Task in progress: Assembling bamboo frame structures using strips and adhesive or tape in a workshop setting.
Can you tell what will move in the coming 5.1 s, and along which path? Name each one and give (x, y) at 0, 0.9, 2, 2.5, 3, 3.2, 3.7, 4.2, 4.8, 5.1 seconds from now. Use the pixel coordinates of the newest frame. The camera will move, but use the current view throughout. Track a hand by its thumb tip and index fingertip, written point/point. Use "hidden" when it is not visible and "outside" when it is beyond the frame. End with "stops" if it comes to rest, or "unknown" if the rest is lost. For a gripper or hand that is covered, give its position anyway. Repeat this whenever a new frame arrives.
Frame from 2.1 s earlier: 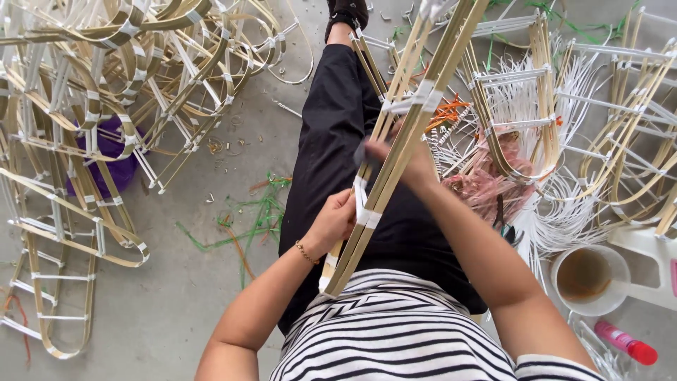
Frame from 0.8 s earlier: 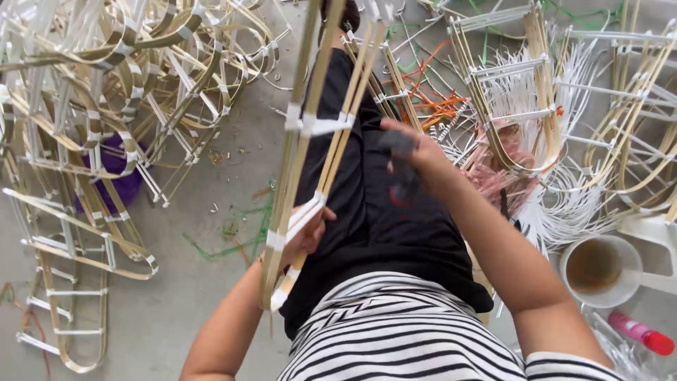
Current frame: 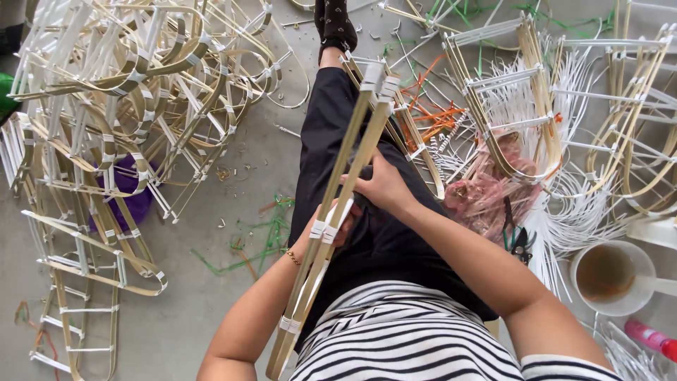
U-shaped bamboo frame with white rungs: (330, 222) (321, 223) (369, 206) (348, 224) (348, 212) (347, 215) (430, 149) (420, 117) (392, 101) (433, 116)
dark gray cloth: (363, 175) (365, 163) hidden hidden (416, 138) (420, 133) (432, 120) (423, 131) (413, 143) (403, 159)
left hand: (349, 211)/(359, 216) (346, 209)/(354, 229) (352, 188)/(365, 199) (355, 208)/(365, 221) (357, 214)/(361, 228) (353, 212)/(359, 222) (331, 204)/(347, 222) (352, 211)/(364, 217) (350, 217)/(364, 222) (357, 211)/(370, 218)
right hand: (343, 166)/(369, 119) (354, 159)/(359, 152) (420, 141)/(412, 142) (364, 169)/(378, 134) (387, 123)/(389, 127) (381, 144)/(398, 124) (415, 100)/(421, 113) (376, 146)/(380, 142) (392, 140)/(394, 143) (404, 144)/(388, 143)

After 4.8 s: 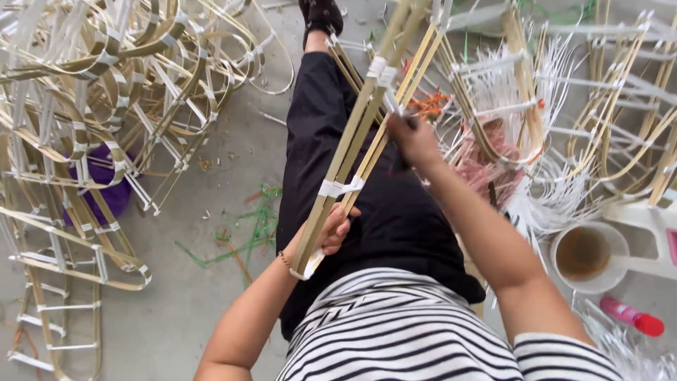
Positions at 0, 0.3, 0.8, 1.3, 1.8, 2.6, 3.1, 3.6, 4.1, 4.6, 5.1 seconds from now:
U-shaped bamboo frame with white rungs: (383, 95) (424, 110) (413, 102) (403, 66) (423, 20) (394, 75) (397, 88) (372, 84) (384, 93) (519, 198) (523, 140)
dark gray cloth: (404, 138) (394, 153) (417, 155) (438, 157) (400, 140) (386, 146) (378, 161) (370, 176) (393, 153) (373, 195) (400, 167)
left hand: (341, 212)/(355, 217) (348, 205)/(361, 213) (355, 213)/(369, 222) (355, 204)/(367, 208) (341, 213)/(344, 206) (346, 212)/(357, 192) (345, 211)/(355, 192) (347, 218)/(352, 207) (354, 220)/(361, 208) (349, 221)/(345, 188) (356, 224)/(357, 193)
right hand: (383, 134)/(385, 137) (396, 138)/(379, 137) (378, 163)/(374, 165) (443, 138)/(426, 134) (391, 122)/(389, 126) (367, 156)/(365, 154) (357, 166)/(362, 156) (354, 188)/(354, 166) (375, 144)/(372, 134) (358, 207)/(354, 173) (375, 179)/(375, 148)

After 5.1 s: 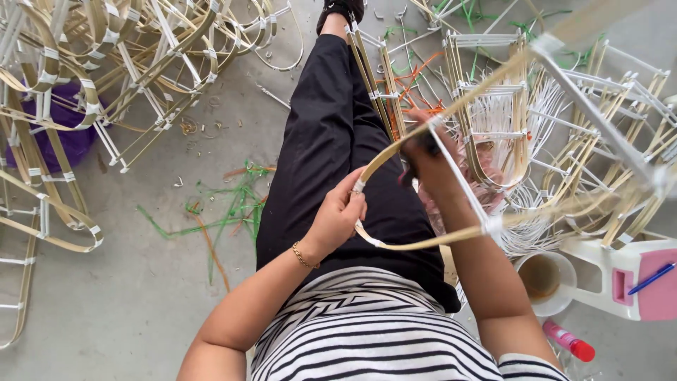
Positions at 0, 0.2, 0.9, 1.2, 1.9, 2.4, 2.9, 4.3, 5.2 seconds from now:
U-shaped bamboo frame with white rungs: (550, 143) (487, 96) (432, 85) (440, 113) (465, 64) (412, 51) (377, 56) (284, 124) (303, 197)
dark gray cloth: (419, 148) (390, 169) (413, 170) (416, 174) (412, 154) hidden hidden (372, 129) (432, 195)
left hand: (364, 197)/(371, 166) (370, 194)/(378, 171) (337, 178)/(324, 145) (338, 193)/(333, 164) (353, 182)/(365, 175) (344, 171)/(352, 166) (342, 172)/(344, 168) (339, 167)/(354, 163) (338, 164)/(345, 171)
right hand: (392, 155)/(397, 124) (375, 174)/(383, 143) (407, 177)/(406, 151) (416, 188)/(412, 162) (395, 151)/(394, 136) (347, 157)/(351, 153) (335, 150)/(348, 135) (359, 128)/(369, 119) (347, 146)/(374, 100)

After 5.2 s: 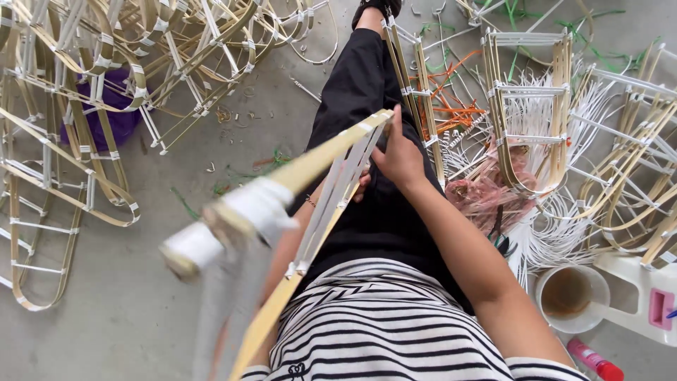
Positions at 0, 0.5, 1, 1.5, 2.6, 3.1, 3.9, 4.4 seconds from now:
U-shaped bamboo frame with white rungs: (323, 196) (313, 168) (353, 135) (414, 124) (426, 165) (440, 177) outside hidden
dark gray cloth: (450, 205) (476, 239) stops
left hand: (360, 166)/(366, 174) (362, 167)/(377, 172) (382, 217)/(380, 217) (299, 120)/(333, 94) (352, 152)/(350, 151) (364, 179)/(368, 172) outside (367, 161)/(358, 127)
right hand: (370, 149)/(400, 106) (443, 185)/(456, 133) (438, 95)/(434, 62) (515, 126)/(471, 161) (505, 169)/(467, 188) (513, 187)/(468, 188) (516, 142)/(489, 138) (445, 173)/(446, 170)

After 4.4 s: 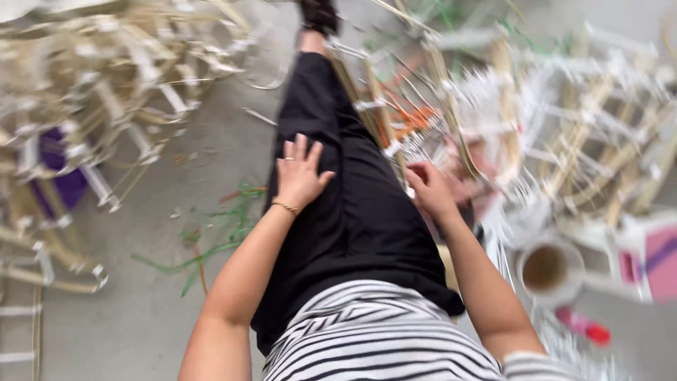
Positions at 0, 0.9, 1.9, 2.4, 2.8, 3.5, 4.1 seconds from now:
U-shaped bamboo frame with white rungs: (476, 111) (489, 123) (349, 74) (365, 126) (362, 148) (293, 199) (312, 190)
left hand: (331, 172)/(317, 141) (328, 173)/(317, 147) (293, 185)/(308, 164) (306, 216)/(316, 199) (299, 178)/(296, 138) (216, 185)/(236, 157) (214, 205)/(224, 176)
right hand: (407, 173)/(408, 169) (475, 166)/(471, 177) (398, 194)/(392, 171) (423, 147)/(430, 111) (417, 157)/(419, 123) (347, 244)/(354, 191) (383, 210)/(390, 165)

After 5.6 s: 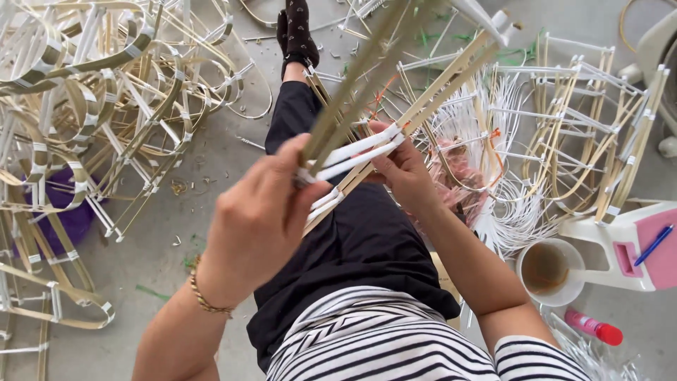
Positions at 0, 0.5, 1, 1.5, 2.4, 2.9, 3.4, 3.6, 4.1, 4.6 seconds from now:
U-shaped bamboo frame with white rungs: (341, 122) (341, 122) (350, 121) (261, 144) (292, 115) (303, 116) (311, 116) (306, 128) (318, 188) (313, 274)
left hand: (322, 183)/(301, 133) outside (301, 232)/(278, 205) (310, 194)/(294, 156) (283, 194)/(301, 181) (289, 201)/(296, 191) (286, 196)/(291, 181) (267, 178)/(269, 155) (268, 181)/(272, 157) (248, 202)/(255, 161)
right hand: (378, 155)/(375, 125) (398, 153)/(401, 144) (377, 142)/(380, 148) (394, 197)/(383, 204) (405, 151)/(387, 166) (389, 155)/(365, 151) (388, 163)/(370, 150) (383, 171)/(365, 158) (471, 126)/(419, 86) (497, 129)/(473, 138)

